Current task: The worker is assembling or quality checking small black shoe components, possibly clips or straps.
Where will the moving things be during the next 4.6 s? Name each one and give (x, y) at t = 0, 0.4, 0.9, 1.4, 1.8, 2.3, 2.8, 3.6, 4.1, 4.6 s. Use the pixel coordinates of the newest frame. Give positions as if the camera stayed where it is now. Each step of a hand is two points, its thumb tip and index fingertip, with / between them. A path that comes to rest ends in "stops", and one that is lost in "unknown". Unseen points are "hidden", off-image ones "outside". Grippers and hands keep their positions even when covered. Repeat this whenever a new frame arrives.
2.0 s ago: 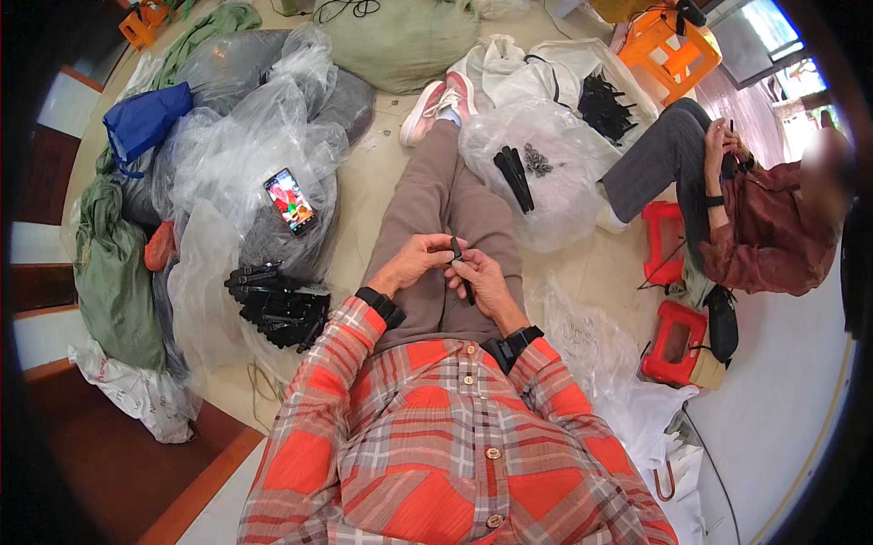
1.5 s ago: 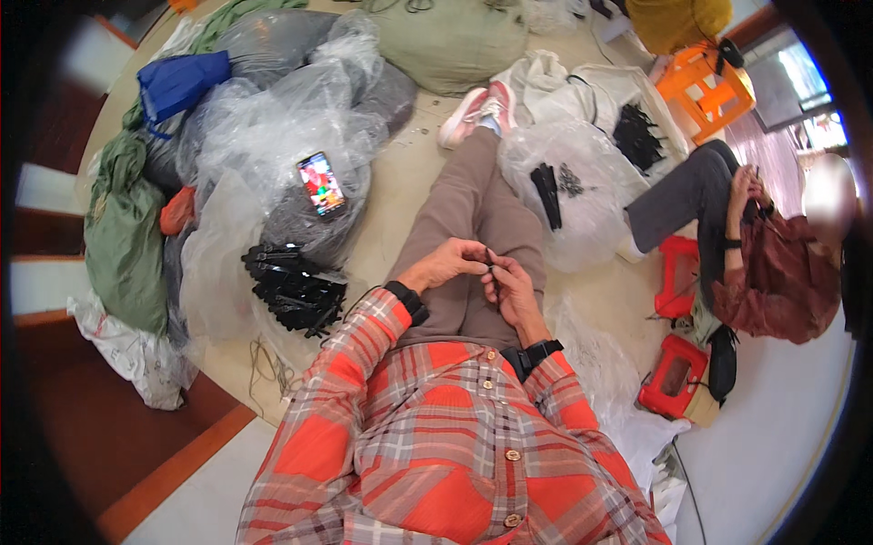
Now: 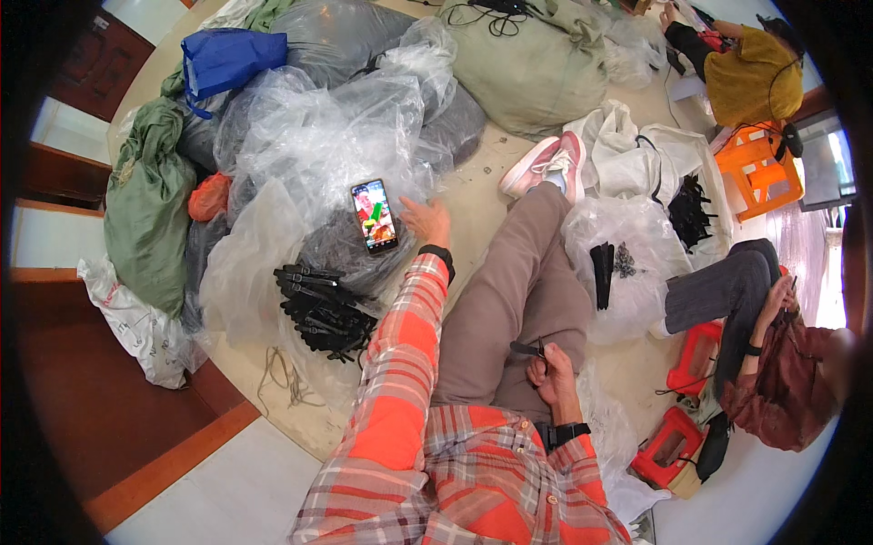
left hand: (436, 200)/(398, 199) (431, 190)/(394, 190) (432, 193)/(404, 188) (366, 252)/(357, 247) (374, 249)/(362, 244) (382, 236)/(377, 233) (381, 241)/(374, 238) (535, 344)/(544, 338) (535, 345)/(542, 333) (534, 353)/(540, 344)

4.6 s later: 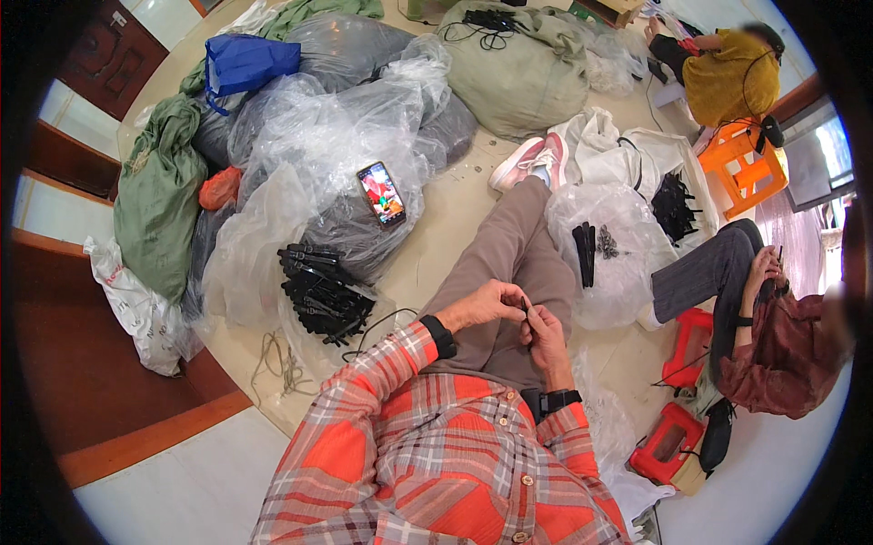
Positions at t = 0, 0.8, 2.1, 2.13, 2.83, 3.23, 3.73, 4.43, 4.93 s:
black strap with small buckle: (524, 308) (521, 316) (522, 325) (522, 325) (526, 312) (521, 325) (520, 328) (465, 245) (400, 219)
left hand: (523, 317)/(528, 309) (517, 320)/(524, 312) (519, 328)/(520, 322) (519, 328)/(520, 322) (522, 313)/(531, 305) (522, 335)/(529, 324) (521, 338)/(527, 328) (471, 259)/(475, 249) (397, 221)/(399, 210)
right hand: (534, 309)/(529, 315) (530, 317)/(528, 324) (524, 326)/(525, 331) (525, 326)/(526, 331) (535, 314)/(532, 318) (530, 331)/(530, 335) (530, 336)/(528, 341) (532, 318)/(522, 314) (538, 321)/(529, 315)

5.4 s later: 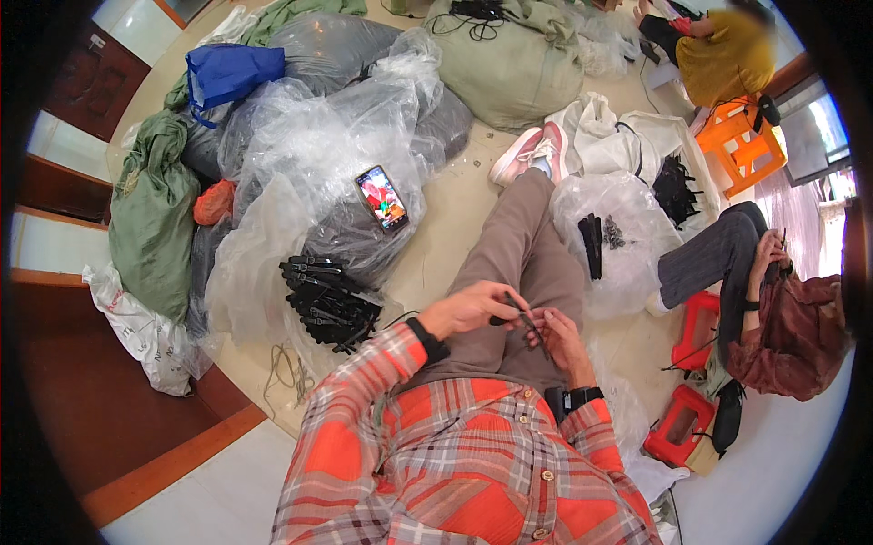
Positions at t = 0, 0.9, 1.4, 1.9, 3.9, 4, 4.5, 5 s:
left hand: (513, 313)/(522, 305) (532, 310)/(538, 305) stops

